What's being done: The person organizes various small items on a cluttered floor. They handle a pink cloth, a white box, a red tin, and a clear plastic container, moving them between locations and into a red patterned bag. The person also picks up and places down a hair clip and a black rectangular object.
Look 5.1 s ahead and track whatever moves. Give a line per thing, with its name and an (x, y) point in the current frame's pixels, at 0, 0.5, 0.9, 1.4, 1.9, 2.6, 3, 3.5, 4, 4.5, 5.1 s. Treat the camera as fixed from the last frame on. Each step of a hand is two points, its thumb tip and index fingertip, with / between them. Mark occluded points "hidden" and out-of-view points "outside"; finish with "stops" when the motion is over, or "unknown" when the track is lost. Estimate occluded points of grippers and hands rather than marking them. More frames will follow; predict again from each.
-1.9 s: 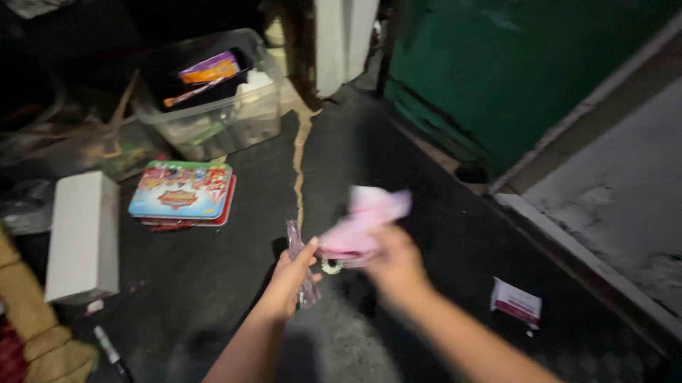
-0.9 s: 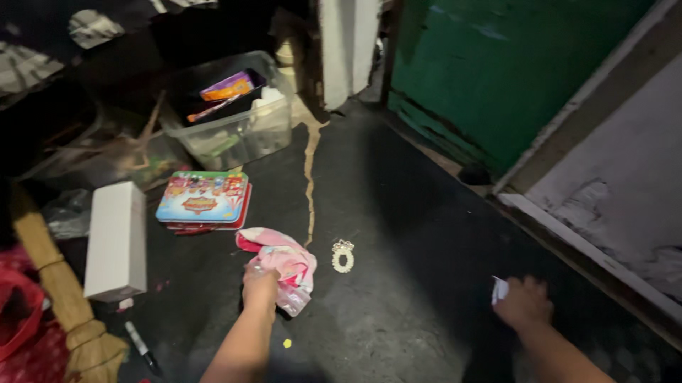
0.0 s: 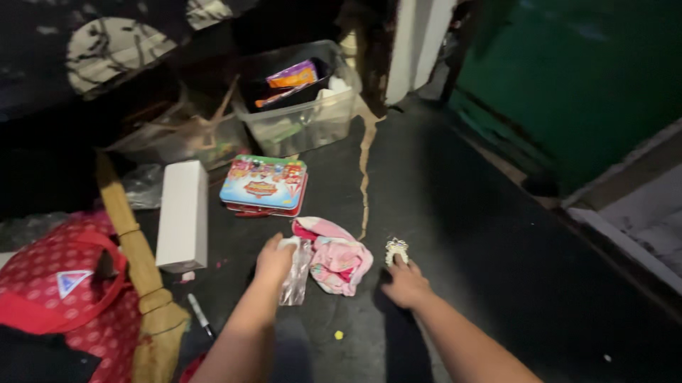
pink patterned cloth: (337, 259) (333, 249) (314, 259) (344, 270) (344, 270) (344, 270) (344, 270) (344, 270) (351, 275) (298, 271) (290, 259)
silver foil sachet: (295, 272) (288, 295) stops
white and maroon packet: (288, 248) (292, 254) (286, 265) (278, 279) stops
pearl hair clip: (396, 252) hidden hidden hidden hidden hidden hidden hidden (237, 303) stops
black round object: (541, 186) (541, 186) (541, 186) (541, 186) (541, 186) (486, 181) (455, 178) (296, 113) (307, 222) stops
long white box: (183, 215) (183, 215) (183, 215) (183, 215) (183, 215) (183, 215) (183, 215) (183, 215) (183, 215) (183, 215) (213, 243)
left hand: (295, 244)/(280, 231) (281, 241)/(273, 231) (290, 198)/(285, 189) (262, 176)/(260, 160) (312, 172)/(302, 159) (398, 191)/(383, 180) (335, 209)/(327, 198) (275, 218)/(272, 196) (259, 245)/(252, 230) (225, 242)/(205, 223) (233, 278)/(202, 257)
right hand: (383, 287)/(387, 263) (343, 260)/(338, 233) (325, 263)/(326, 234) (275, 226)/(281, 195) (383, 212)/(383, 191) (542, 194)/(555, 186) (442, 187)/(459, 185) (333, 120)/(333, 128) (351, 257)/(364, 240) (280, 267)/(277, 242) (290, 240)/(286, 222)

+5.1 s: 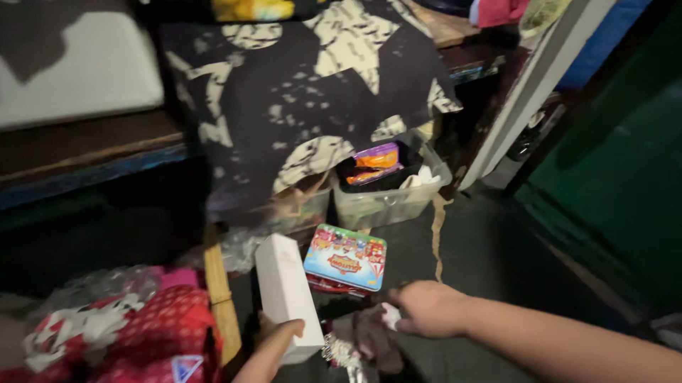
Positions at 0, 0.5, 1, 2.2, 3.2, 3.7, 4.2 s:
pink patterned cloth: (373, 335) (376, 351) stops
long white box: (288, 296) (314, 285) (312, 292) (290, 321) (289, 340) stops
clear plastic container: (388, 183) (395, 182) (414, 193) (461, 253) (439, 243) (447, 259) (449, 265)
black rectangular tray with packets: (377, 167) (377, 167) (377, 167) (439, 220) (301, 269) (323, 260) (330, 266)
left hand: (303, 338)/(269, 306) (298, 327)/(276, 306) (303, 341)/(290, 313) (286, 332)/(256, 330) (281, 317)/(287, 308) (300, 312)/(304, 306) (306, 319)/(310, 307)
right hand: (402, 326)/(392, 302) (419, 223)/(423, 192) (427, 225)/(423, 220) (460, 280)/(471, 269) (421, 294)/(424, 285) (423, 275)/(420, 279) (461, 240)/(466, 238)

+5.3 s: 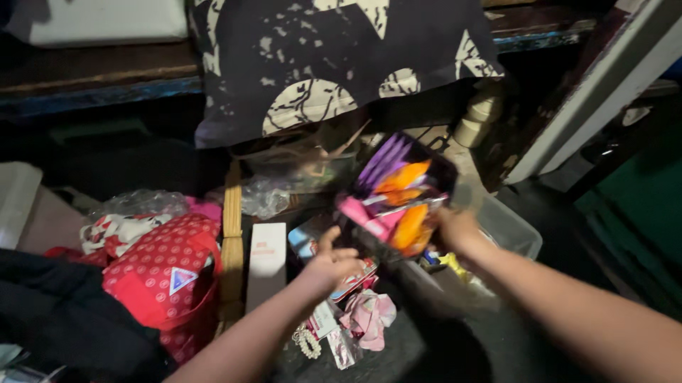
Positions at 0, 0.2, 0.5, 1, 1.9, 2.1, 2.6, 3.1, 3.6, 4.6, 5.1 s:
long white box: (266, 271) (266, 271) (265, 285) (267, 278) (412, 240) (459, 245) stops
clear plastic container: (458, 250) (458, 250) (458, 250) (458, 250) (458, 250) (458, 250) (458, 250) (458, 250) (458, 250) (458, 250) (407, 223)
black rectangular tray with packets: (396, 196) (420, 204) (421, 212) (417, 207) (411, 211) (410, 212) (410, 212) (397, 199) (393, 194) (374, 205) (374, 205)
red tin with cartoon lid: (332, 259) (332, 259) (332, 259) (332, 259) (332, 259) (332, 259) (332, 259) (320, 238) (318, 224) (300, 245) (284, 250)
left hand: (354, 263)/(330, 232) (312, 250)/(297, 229) (279, 272)/(265, 257) (295, 312)/(255, 288) (381, 276)/(374, 230) (354, 260)/(352, 229) (306, 287)/(294, 274) (313, 266)/(310, 262) (319, 247)/(313, 243) (299, 249)/(299, 244) (297, 240)/(300, 228)
right hand: (435, 214)/(424, 227) (454, 211)/(442, 226) (449, 222)/(439, 234) (416, 226)/(417, 196) (430, 197)/(445, 179) (472, 200)/(501, 191) (464, 204)/(478, 190) (426, 251)/(421, 238) (429, 250)/(424, 237) (414, 262)/(410, 245) (405, 249)/(379, 217)

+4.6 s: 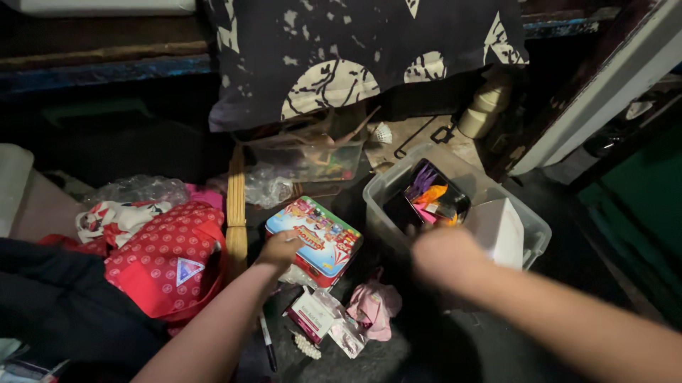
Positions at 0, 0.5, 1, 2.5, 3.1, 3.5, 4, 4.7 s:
pink patterned cloth: (374, 307) (374, 307) (374, 307) (368, 314) (367, 249) (389, 219) (446, 135) outside
clear plastic container: (456, 221) (459, 219) (468, 199) (482, 199) stops
red tin with cartoon lid: (314, 239) (301, 249) (296, 259) (279, 263) (312, 289) stops
left hand: (302, 241)/(302, 236) (304, 233)/(306, 219) (307, 240)/(311, 223) (324, 294)/(326, 271) (342, 259)/(343, 242) (336, 236)/(331, 216) (427, 130)/(440, 108) (336, 214)/(337, 197)
right hand: (426, 261)/(422, 243) (417, 246)/(391, 212) (469, 226)/(434, 210) (378, 304)/(362, 294) (402, 223)/(403, 225) (449, 192)/(446, 191) (463, 193)/(444, 124) (509, 84)/(516, 51)

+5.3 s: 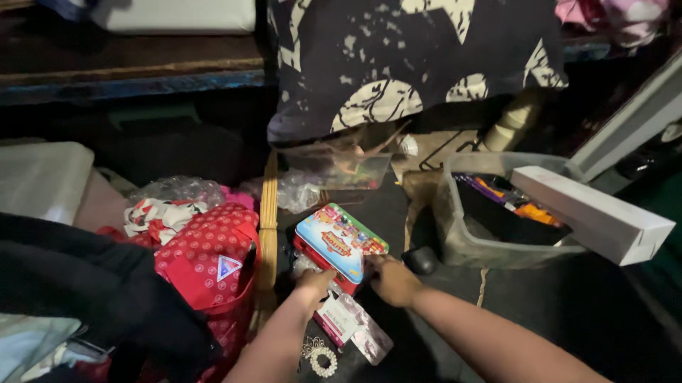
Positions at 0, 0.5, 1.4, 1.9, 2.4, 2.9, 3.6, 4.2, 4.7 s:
silver foil sachet: (370, 337) (370, 337) (370, 337) (370, 337) (390, 348) (455, 212) (490, 200) stops
white and maroon packet: (336, 319) (336, 319) (336, 319) (336, 319) (366, 318) (470, 185) (463, 196) stops
pearl hair clip: (321, 359) (321, 359) (321, 359) (321, 359) (321, 359) (321, 359) (325, 358) (314, 295) (312, 286)
black round object: (421, 260) (411, 259) (463, 193) (467, 221) stops
left hand: (336, 271)/(324, 272) (343, 267)/(331, 275) (328, 248)/(300, 237) (326, 298)/(311, 287) (359, 324)/(357, 309) (368, 303)/(370, 291) (316, 346)/(321, 331) (311, 283)/(310, 290) (307, 282)/(318, 285)
right hand: (376, 283)/(369, 256) (418, 284)/(406, 265) (459, 216)/(464, 184) (395, 308)/(389, 293) (365, 329)/(370, 308) (465, 213)/(473, 178) (429, 241)/(413, 210) (356, 313)/(342, 272) (327, 295)/(334, 247)

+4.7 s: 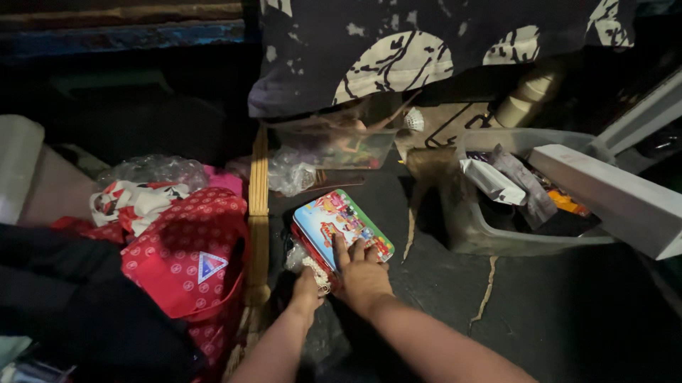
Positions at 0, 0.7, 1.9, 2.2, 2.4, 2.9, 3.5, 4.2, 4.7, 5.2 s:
pearl hair clip: (315, 274) (351, 250) (435, 246) (428, 262) (407, 254) (386, 242) hidden hidden hidden hidden
red tin with cartoon lid: (342, 234) (361, 232) (392, 254) (391, 250) (397, 249) (382, 246) (385, 240) (390, 238) (389, 249) (395, 250)
small crumpled clear plastic bag: (297, 257) (333, 225) hidden hidden hidden (388, 275) (377, 275) (424, 259) (398, 290) hidden
left hand: (309, 268)/(321, 271) (344, 250)/(341, 243) (375, 261)/(370, 246) (363, 274)/(348, 251) (391, 288)/(367, 234) (341, 245)/(333, 227) (344, 250)/(338, 232) (355, 259)/(345, 238) (352, 270)/(354, 255) (309, 248)/(293, 221)
right hand: (333, 287)/(341, 235) (393, 255)/(393, 236) (432, 249)/(426, 244) (428, 261)/(419, 261) (412, 242)/(404, 245) (412, 246)/(411, 239) (381, 287)/(371, 262) (365, 282)/(356, 256) (416, 219)/(422, 210) (405, 279)/(416, 247)

